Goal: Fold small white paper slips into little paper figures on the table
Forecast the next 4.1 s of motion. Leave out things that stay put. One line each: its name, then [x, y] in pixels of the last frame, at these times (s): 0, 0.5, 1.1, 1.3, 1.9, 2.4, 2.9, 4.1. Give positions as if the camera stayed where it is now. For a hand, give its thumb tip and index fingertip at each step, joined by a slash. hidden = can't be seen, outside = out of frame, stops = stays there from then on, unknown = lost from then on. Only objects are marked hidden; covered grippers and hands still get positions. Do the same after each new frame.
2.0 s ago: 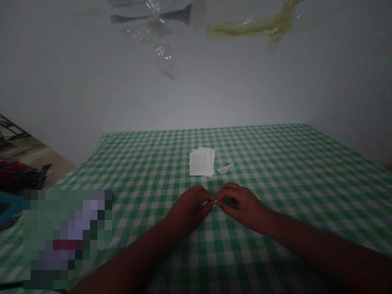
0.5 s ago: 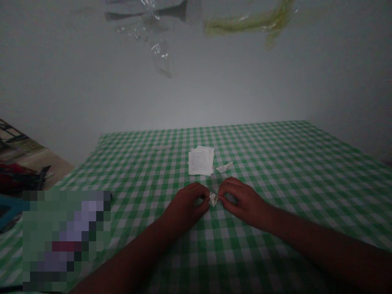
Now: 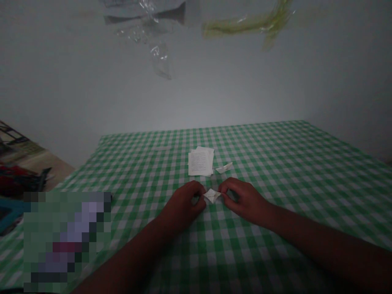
left hand: [202, 198]/[206, 197] [204, 199]/[212, 196] [206, 198]/[209, 200] [205, 196]/[208, 199] [203, 194]/[207, 197] [201, 199]/[214, 197] [203, 195]/[209, 194] [205, 206]/[216, 201]
right hand: [224, 196]/[223, 198] [224, 197]/[223, 200] [221, 199]/[219, 198] [222, 198]/[221, 199] [223, 194]/[223, 197] [223, 196]/[222, 198] [225, 194]/[224, 197] [222, 204]/[216, 203]

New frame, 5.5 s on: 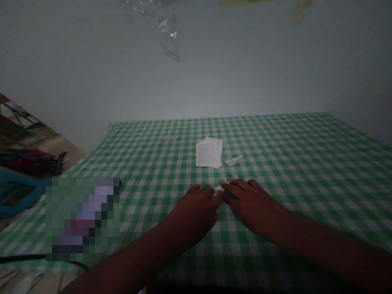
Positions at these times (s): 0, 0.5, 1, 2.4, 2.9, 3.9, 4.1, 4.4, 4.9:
left hand: [213, 210]/[222, 198] [210, 206]/[215, 200] [200, 195]/[201, 196] [212, 207]/[221, 196] [208, 210]/[218, 199] [216, 199]/[211, 198] [213, 194]/[212, 193] [212, 193]/[215, 187] [206, 183]/[209, 178]
right hand: [234, 204]/[219, 195] [234, 200]/[220, 192] [235, 199]/[221, 192] [235, 194]/[224, 187] [236, 194]/[224, 186] [234, 190]/[226, 179] [232, 193]/[227, 185] [244, 167]/[236, 159] [236, 170]/[234, 171]

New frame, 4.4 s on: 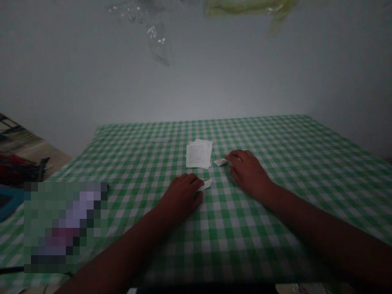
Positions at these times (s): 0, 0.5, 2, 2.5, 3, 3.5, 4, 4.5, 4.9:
small white paper boat figure: [221, 162] [216, 165] [209, 194] [210, 196] stops
left hand: [201, 194]/[205, 188] [196, 184]/[198, 179] [206, 199]/[205, 204] [206, 203]/[211, 204] [203, 203]/[207, 201] [205, 204]/[205, 209] [203, 205]/[206, 207] [204, 207]/[206, 195] [191, 190]/[202, 181]
right hand: [231, 168]/[224, 160] [224, 170]/[222, 171] [213, 199]/[211, 199] [215, 202]/[212, 200] [216, 209]/[210, 202] [216, 207]/[210, 200] [217, 209]/[211, 199] [221, 197]/[213, 196] [221, 188]/[212, 186]

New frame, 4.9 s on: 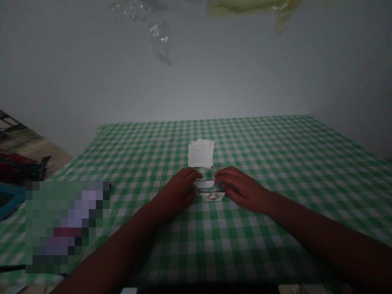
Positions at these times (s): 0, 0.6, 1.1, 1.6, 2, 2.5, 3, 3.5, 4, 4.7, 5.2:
small folded white paper slip: [205, 184] [203, 176] [218, 178] [218, 179] [218, 180] [220, 182] [217, 178] [205, 176] [215, 188] [216, 194] [215, 192]
left hand: [194, 189]/[204, 180] [199, 183]/[202, 177] [213, 189]/[215, 185] [212, 188]/[216, 185] [212, 189]/[215, 181] [215, 191]/[220, 183] [210, 185]/[213, 177] [199, 179]/[203, 176] [203, 191]/[214, 188] [203, 197]/[215, 194] [204, 196]/[213, 193]
right hand: [224, 187]/[214, 185] [226, 185]/[219, 186] [218, 188]/[216, 189] [219, 185]/[219, 188] [218, 186]/[219, 184] [218, 187]/[218, 187] [220, 183]/[220, 183] [222, 202]/[217, 190] [222, 200]/[221, 189] [221, 201]/[222, 190] [221, 200]/[223, 195]

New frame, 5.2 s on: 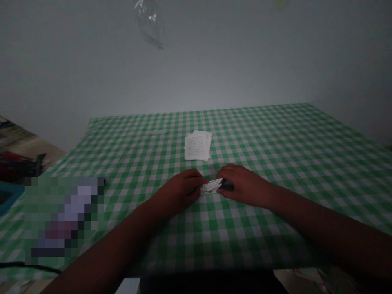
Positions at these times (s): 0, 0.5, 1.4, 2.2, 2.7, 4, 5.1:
small folded white paper slip: [212, 185] [211, 185] [209, 184] [210, 189] [212, 188] [208, 188] [204, 189]
small white paper boat figure: [211, 190] [210, 191] [211, 189] [211, 190] [212, 191] [208, 192] [197, 191]
left hand: [201, 189]/[210, 186] [201, 189]/[209, 186] [199, 188]/[206, 186] [203, 195]/[208, 191] [205, 195]/[209, 191] [200, 193]/[205, 193] [201, 192]/[203, 195]
right hand: [219, 192]/[220, 187] [218, 191]/[221, 186] [220, 188]/[219, 188] [220, 188]/[220, 191] [219, 191]/[215, 186] [216, 193]/[214, 192] [212, 194]/[203, 195]

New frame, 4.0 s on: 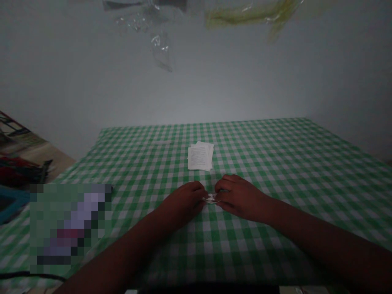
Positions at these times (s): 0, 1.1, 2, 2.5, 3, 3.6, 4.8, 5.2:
small folded white paper slip: [211, 198] [206, 198] [208, 200] [210, 196] [211, 200] [211, 199] [212, 194] [217, 171]
small white paper boat figure: [211, 201] [207, 201] [209, 203] [210, 199] [211, 203] [210, 201] [212, 197] [217, 173]
left hand: [203, 203]/[207, 202] [203, 201]/[205, 205] [204, 201]/[204, 204] [205, 202]/[206, 206] [209, 205]/[209, 208] [206, 203]/[208, 207] [204, 197]/[205, 200] [194, 188]/[196, 176]
right hand: [219, 202]/[216, 202] [214, 204]/[206, 204] [214, 210]/[206, 206] [215, 201]/[213, 201] [214, 202]/[215, 206] [214, 202]/[214, 205] [221, 197]/[220, 200] [227, 177]/[224, 179]

